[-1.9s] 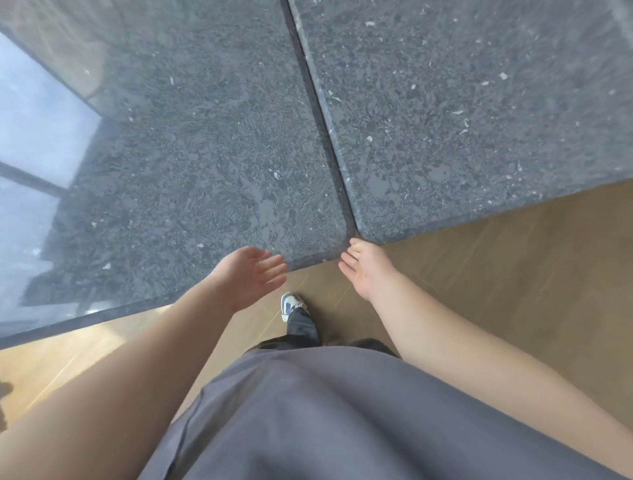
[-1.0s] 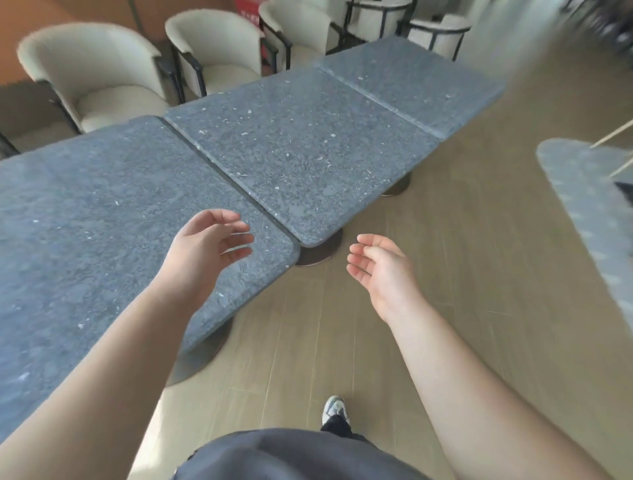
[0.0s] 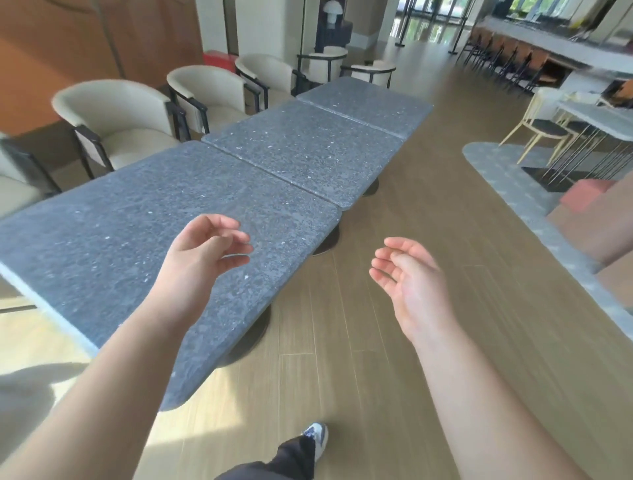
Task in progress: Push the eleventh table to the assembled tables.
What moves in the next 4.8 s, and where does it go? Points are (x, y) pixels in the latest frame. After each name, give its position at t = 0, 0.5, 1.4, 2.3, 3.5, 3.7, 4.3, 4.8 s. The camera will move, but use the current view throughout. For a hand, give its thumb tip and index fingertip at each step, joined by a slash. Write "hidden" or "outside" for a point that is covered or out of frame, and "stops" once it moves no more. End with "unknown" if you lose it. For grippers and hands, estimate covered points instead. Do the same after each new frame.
left hand: (231, 237)/(238, 228) outside outside outside outside outside (298, 153)/(309, 146) (422, 137)/(435, 133)
right hand: (392, 258)/(383, 242) (274, 329)/(260, 311) (118, 185)/(92, 143) outside outside outside/(26, 441) (406, 210)/(401, 184) (501, 165)/(500, 148)

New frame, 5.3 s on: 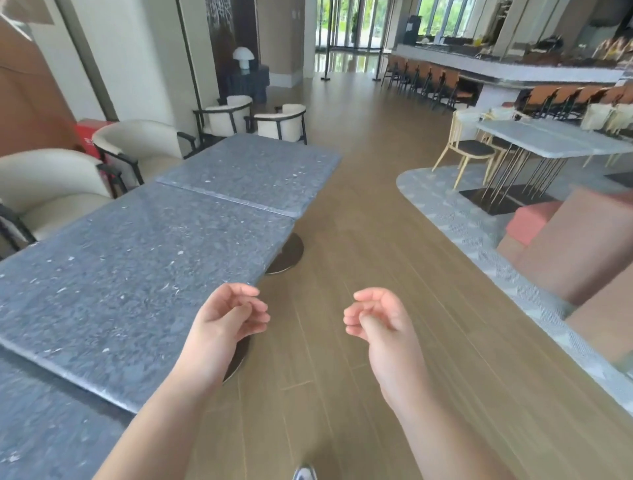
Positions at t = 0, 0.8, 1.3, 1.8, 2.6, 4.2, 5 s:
left hand: (246, 305)/(257, 297) (317, 198)/(321, 191) (317, 198)/(316, 195) (300, 199)/(305, 212) (295, 201)/(298, 210) (298, 201)/(301, 207) (299, 202)/(302, 206)
right hand: (368, 319)/(355, 300) (365, 187)/(358, 181) (338, 180)/(333, 178) (313, 186)/(317, 197) (310, 183)/(311, 191) stops

